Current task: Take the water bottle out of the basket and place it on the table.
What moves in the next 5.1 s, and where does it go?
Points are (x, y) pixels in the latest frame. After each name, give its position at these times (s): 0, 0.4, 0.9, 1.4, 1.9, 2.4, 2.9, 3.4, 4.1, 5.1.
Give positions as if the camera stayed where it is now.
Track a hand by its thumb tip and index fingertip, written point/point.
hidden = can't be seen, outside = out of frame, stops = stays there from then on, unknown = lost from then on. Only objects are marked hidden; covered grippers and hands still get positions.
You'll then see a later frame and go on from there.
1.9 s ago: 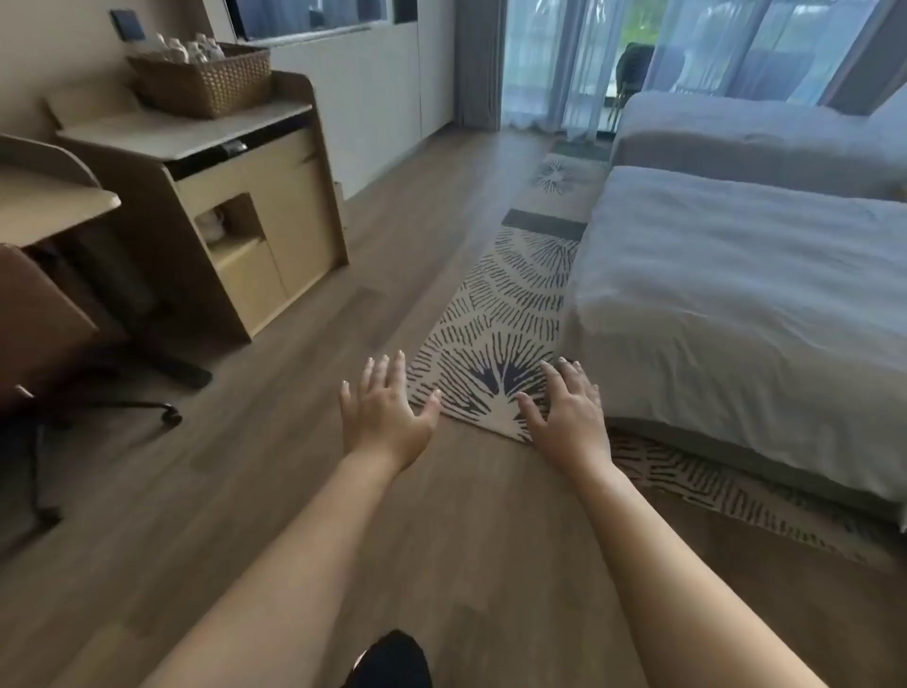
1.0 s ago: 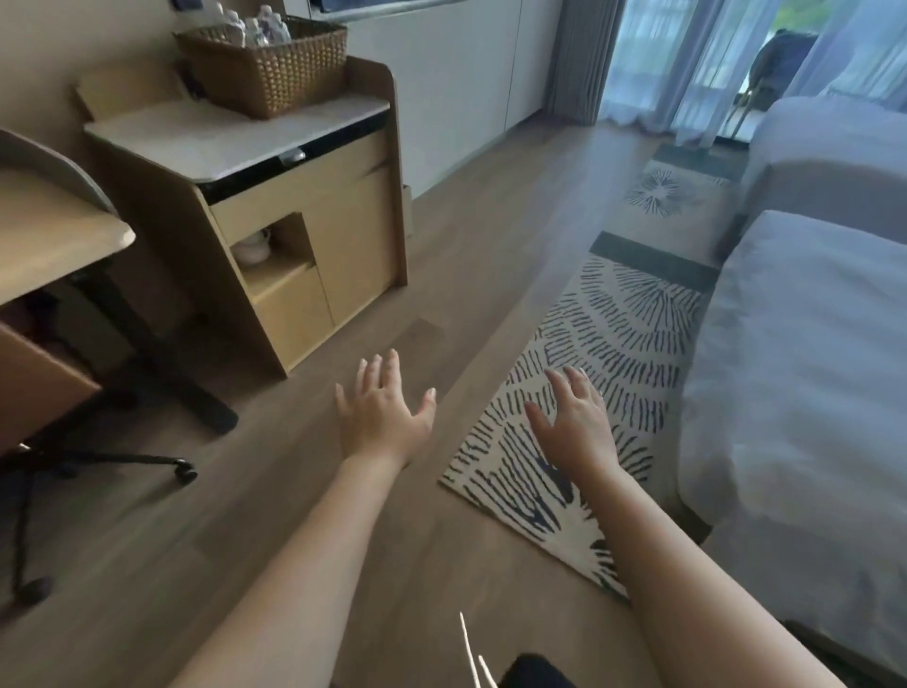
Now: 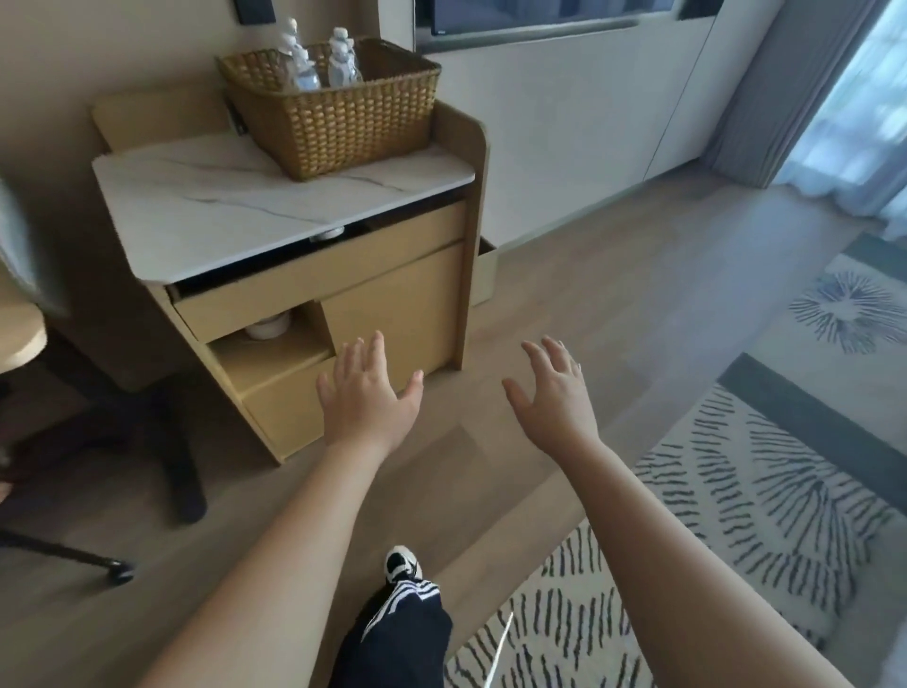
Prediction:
clear water bottle with blue band: (305, 85) (305, 85) (305, 85) (305, 85) (309, 97) (298, 63) (183, 14) (159, 183) (165, 181) (163, 192)
clear water bottle with blue band: (340, 71) (340, 71) (340, 71) (340, 71) (352, 70) (347, 34) outside (204, 87) (200, 61) (262, 23)
clear water bottle with blue band: (293, 60) (293, 60) (293, 60) (293, 60) (293, 60) (293, 60) (293, 60) (293, 60) (293, 60) (305, 78)
white paper bottle neck tag: hidden hidden hidden (310, 65) (300, 79) (284, 33) outside (134, 135) (140, 121) hidden
white paper bottle neck tag: hidden hidden hidden (358, 72) (352, 97) (340, 62) outside (197, 141) (207, 133) (223, 130)
left hand: (414, 368)/(372, 329) (395, 223)/(361, 201) (358, 107)/(324, 87) (328, 69)/(287, 50) (326, 90)/(285, 75) (310, 46)/(276, 31) outside (166, 141)/(127, 144) (166, 123)/(82, 101) (320, 56)/(265, 44)
right hand: (508, 375)/(527, 339) (456, 224)/(469, 202) (411, 111)/(415, 91) (362, 51)/(361, 30) (338, 84)/(333, 59) (327, 57)/(329, 37) outside (175, 133)/(166, 116) (189, 127)/(164, 102) (336, 50)/(355, 32)

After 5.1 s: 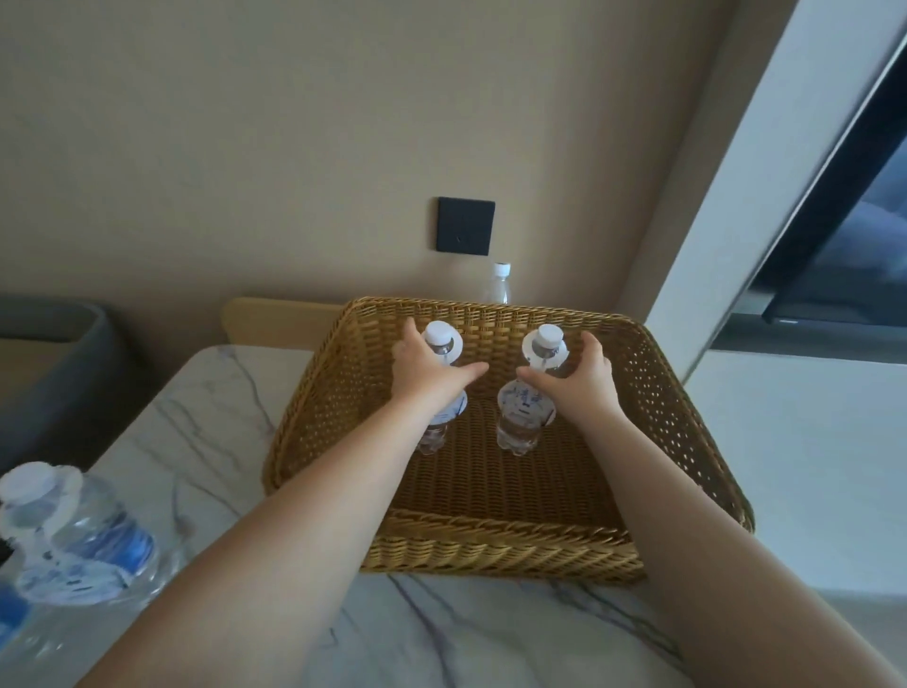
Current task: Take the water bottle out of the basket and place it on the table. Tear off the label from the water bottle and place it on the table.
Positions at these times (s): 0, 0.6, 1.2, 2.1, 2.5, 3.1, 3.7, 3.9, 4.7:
clear water bottle with blue band: (439, 389) (430, 384) (232, 347) (177, 645) (181, 646) (163, 648) stops
clear water bottle with blue band: (530, 390) (529, 382) (408, 336) (297, 643) (302, 635) (295, 651) (297, 644) (300, 640) (284, 675)
white paper bottle neck tag: (526, 397) (522, 387) (423, 360) (308, 656) (302, 657) (314, 669) (322, 637) (342, 644) (408, 621)
white paper bottle neck tag: (445, 401) (434, 398) (232, 379) (197, 659) (211, 651) (196, 639) stops
left hand: (485, 362)/(410, 313) (461, 360)/(417, 339) (276, 299)/(220, 252) (202, 629)/(127, 603) (218, 633)/(120, 578) (281, 668)/(248, 597) (276, 630)/(238, 566) (279, 626)/(271, 571) (271, 661)/(230, 602)
right hand: (516, 369)/(583, 329) (505, 369)/(541, 339) (373, 322)/(407, 256) (254, 662)/(287, 561) (256, 677)/(291, 541) (310, 653)/(332, 567) (336, 627)/(348, 586) (374, 659)/(369, 643) (448, 648)/(443, 645)

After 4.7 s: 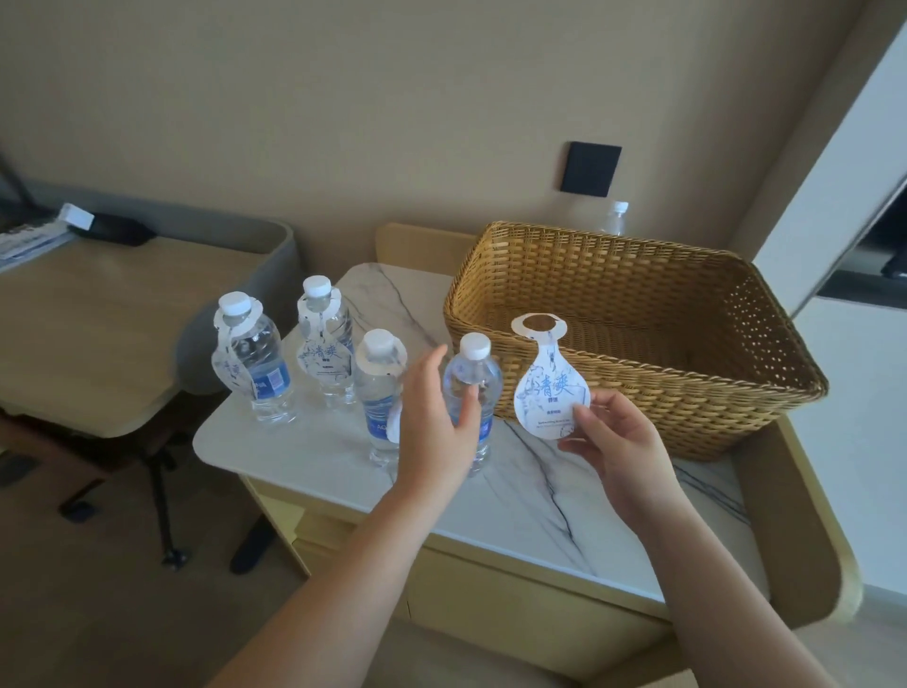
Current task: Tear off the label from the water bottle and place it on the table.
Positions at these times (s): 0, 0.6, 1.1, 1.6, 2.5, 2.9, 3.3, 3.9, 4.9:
white paper bottle neck tag: (550, 389) (665, 511) (689, 523) (727, 539) stops
white paper bottle neck tag: (395, 414) (395, 414) (395, 414) (395, 414) (410, 394) (408, 381) (410, 350) (680, 454) (708, 509)
left hand: (471, 383)/(448, 349) (623, 421)/(635, 359) (605, 431)/(628, 368) (602, 409)/(612, 350) (376, 386)/(365, 350) (376, 380)/(363, 352) (375, 379)/(358, 345) (603, 403)/(615, 351) (602, 424)/(637, 358)
right hand: (576, 408)/(573, 404) (697, 524)/(696, 520) (643, 553)/(668, 526) (626, 513)/(636, 485) (375, 405)/(409, 370) (368, 385)/(407, 361) (381, 365)/(414, 333) (651, 445)/(686, 435) (697, 528)/(708, 524)

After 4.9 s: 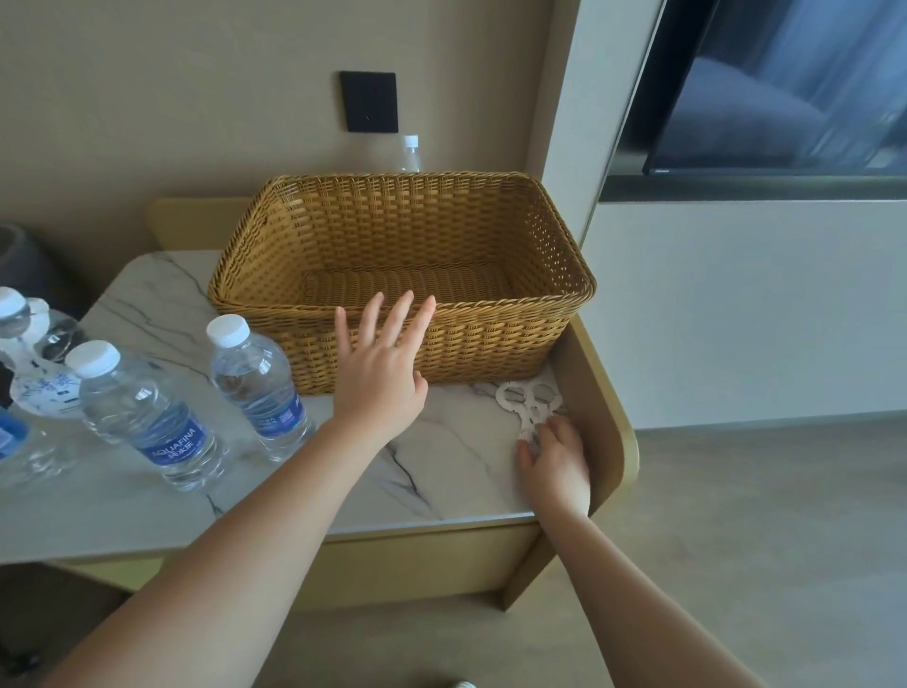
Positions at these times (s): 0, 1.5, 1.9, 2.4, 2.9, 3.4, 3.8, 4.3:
clear water bottle with blue band: (11, 437) (33, 407) (37, 409) (16, 413) (9, 430) stops
white paper bottle neck tag: (533, 421) hidden hidden hidden (293, 479) hidden hidden hidden
white paper bottle neck tag: outside outside outside outside (186, 343) (500, 433) (530, 429) (532, 439)
left hand: (414, 375)/(428, 300) outside outside outside (72, 342)/(74, 293) (384, 362)/(393, 301) (385, 385)/(400, 347) (387, 385)/(398, 358)
right hand: (526, 441)/(537, 434) outside outside outside (198, 340)/(182, 334) (522, 432)/(519, 424) (552, 426)/(555, 414) (495, 464)/(514, 439)

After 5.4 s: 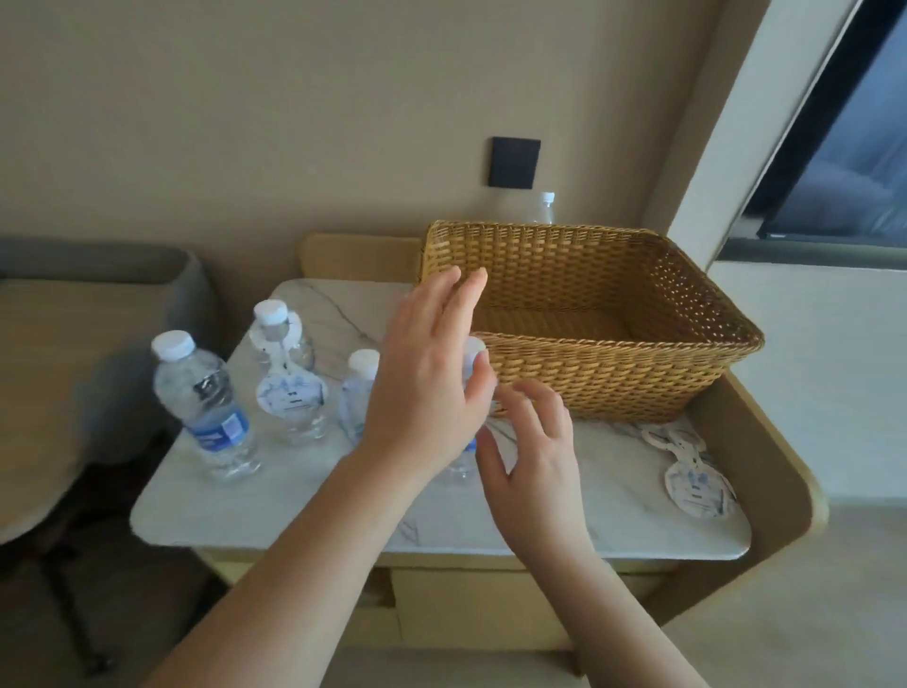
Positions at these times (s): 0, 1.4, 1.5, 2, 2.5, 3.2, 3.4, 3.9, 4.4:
clear water bottle with blue band: (208, 409) (247, 408) (247, 409) (245, 404) (220, 424) stops
white paper bottle neck tag: (289, 387) (260, 370) (256, 357) (280, 305) (545, 375) (687, 460) (680, 466) (685, 475) (691, 479)
left hand: (480, 345)/(476, 274) (220, 379)/(171, 359) (221, 380)/(175, 358) (216, 376)/(170, 328) (453, 366)/(442, 305) (589, 406)/(606, 333) (583, 408)/(603, 333) (578, 406)/(600, 334) (595, 396)/(607, 331)
right hand: (482, 427)/(492, 389) (268, 370)/(268, 366) (266, 355)/(264, 351) (288, 311)/(273, 304) (563, 377)/(558, 362) (720, 452)/(712, 441) (712, 464)/(709, 449) (667, 497)/(674, 479) (648, 469)/(662, 449)

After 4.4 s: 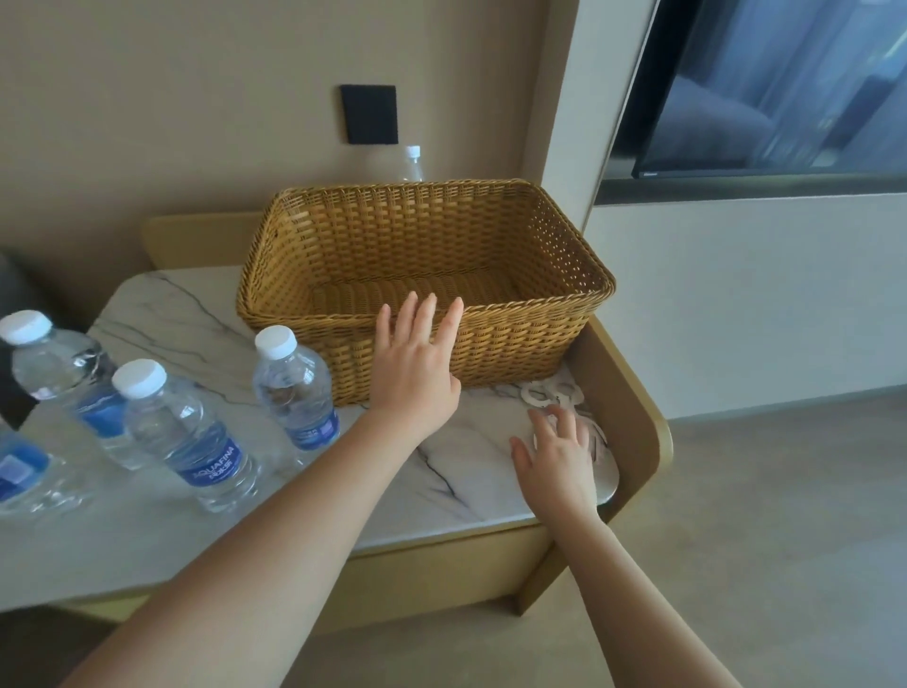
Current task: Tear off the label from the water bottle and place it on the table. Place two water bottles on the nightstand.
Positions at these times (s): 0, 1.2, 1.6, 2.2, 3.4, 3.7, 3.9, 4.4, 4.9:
clear water bottle with blue band: (188, 438) (190, 433) (187, 440) (400, 549) hidden hidden hidden hidden hidden
clear water bottle with blue band: (298, 394) (292, 404) (293, 435) (507, 614) hidden hidden hidden hidden hidden
left hand: (451, 368)/(454, 297) (213, 407)/(178, 381) (208, 430)/(175, 389) (449, 569)/(424, 486) unknown
right hand: (516, 433)/(533, 409) (250, 406)/(281, 352) (247, 436)/(281, 387) (453, 597)/(535, 551) unknown

